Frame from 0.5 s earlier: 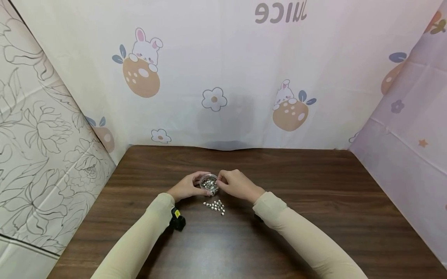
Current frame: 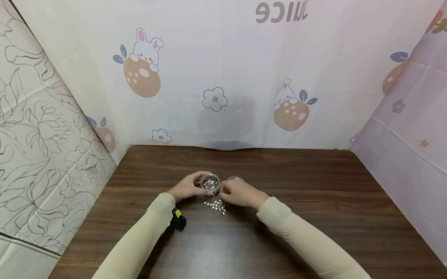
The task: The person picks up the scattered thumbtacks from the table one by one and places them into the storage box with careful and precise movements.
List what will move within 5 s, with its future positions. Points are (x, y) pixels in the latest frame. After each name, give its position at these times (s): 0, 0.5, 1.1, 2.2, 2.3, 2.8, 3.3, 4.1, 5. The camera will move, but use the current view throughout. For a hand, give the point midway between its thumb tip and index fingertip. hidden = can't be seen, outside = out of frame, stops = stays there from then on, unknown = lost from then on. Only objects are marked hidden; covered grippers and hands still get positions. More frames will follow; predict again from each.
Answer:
silver thumbtack: (224, 211) (224, 208) (224, 206) (225, 198) (226, 195) (222, 185) (216, 177) hidden hidden
right hand: (228, 196) (231, 210) (231, 210) (232, 202) (232, 201) (228, 191) (223, 179) (226, 191) (230, 206)

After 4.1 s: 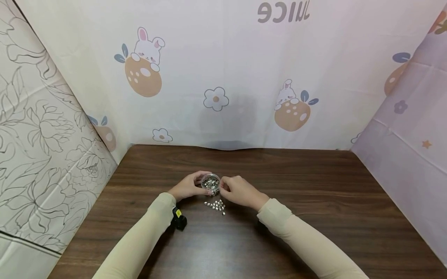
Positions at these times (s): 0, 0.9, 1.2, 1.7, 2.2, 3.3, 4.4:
silver thumbtack: hidden hidden (224, 203) (223, 197) (223, 192) (217, 180) hidden
right hand: (227, 191) (230, 206) (231, 206) (231, 202) (231, 199) (224, 183) (230, 207)

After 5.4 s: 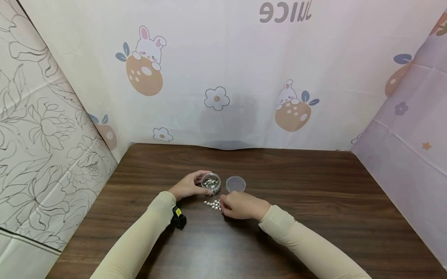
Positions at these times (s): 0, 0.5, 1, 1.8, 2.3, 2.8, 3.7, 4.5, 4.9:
silver thumbtack: (222, 208) (222, 203) (220, 194) (215, 182) hidden hidden hidden hidden hidden
silver thumbtack: hidden hidden hidden hidden hidden hidden (222, 203) (222, 199) (221, 190)
right hand: (231, 210) (230, 207) (227, 201) (222, 184) (227, 190) (229, 207) (231, 206) (229, 203) (227, 196)

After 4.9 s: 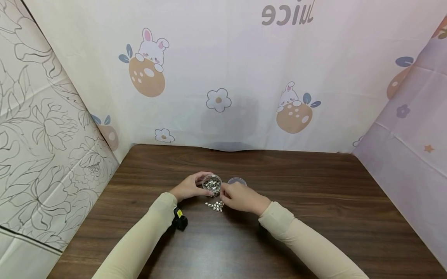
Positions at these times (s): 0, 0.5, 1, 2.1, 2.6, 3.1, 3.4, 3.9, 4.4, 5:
silver thumbtack: (222, 191) (219, 182) (216, 179) hidden hidden hidden hidden hidden hidden hidden
silver thumbtack: hidden hidden hidden hidden hidden (221, 199) (223, 194) (223, 189) (220, 183) (217, 177)
right hand: (228, 198) (226, 184) (223, 181) (229, 200) (227, 201) (228, 201) (229, 198) (229, 196) (227, 189) (224, 180)

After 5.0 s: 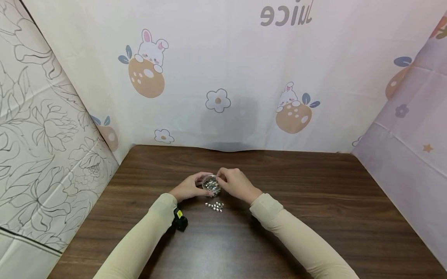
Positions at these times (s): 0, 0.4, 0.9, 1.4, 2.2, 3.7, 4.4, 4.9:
silver thumbtack: hidden hidden hidden hidden (222, 201) (223, 195) (215, 183) hidden
right hand: (223, 180) (225, 184) (227, 191) (228, 202) (229, 203) (229, 199) (221, 185) (223, 187)

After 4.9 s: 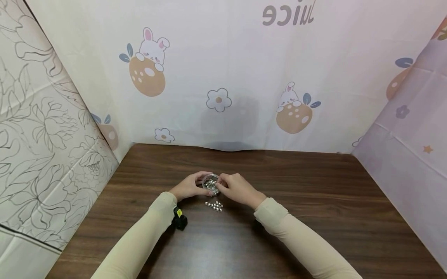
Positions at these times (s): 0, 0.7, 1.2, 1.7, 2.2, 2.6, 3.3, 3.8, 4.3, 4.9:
silver thumbtack: hidden hidden hidden (221, 201) (222, 196) (222, 191) (218, 181) (216, 180) hidden hidden
right hand: (223, 187) (228, 205) (228, 206) (229, 204) (228, 201) (227, 196) (224, 183) (222, 184) (224, 197) (225, 205)

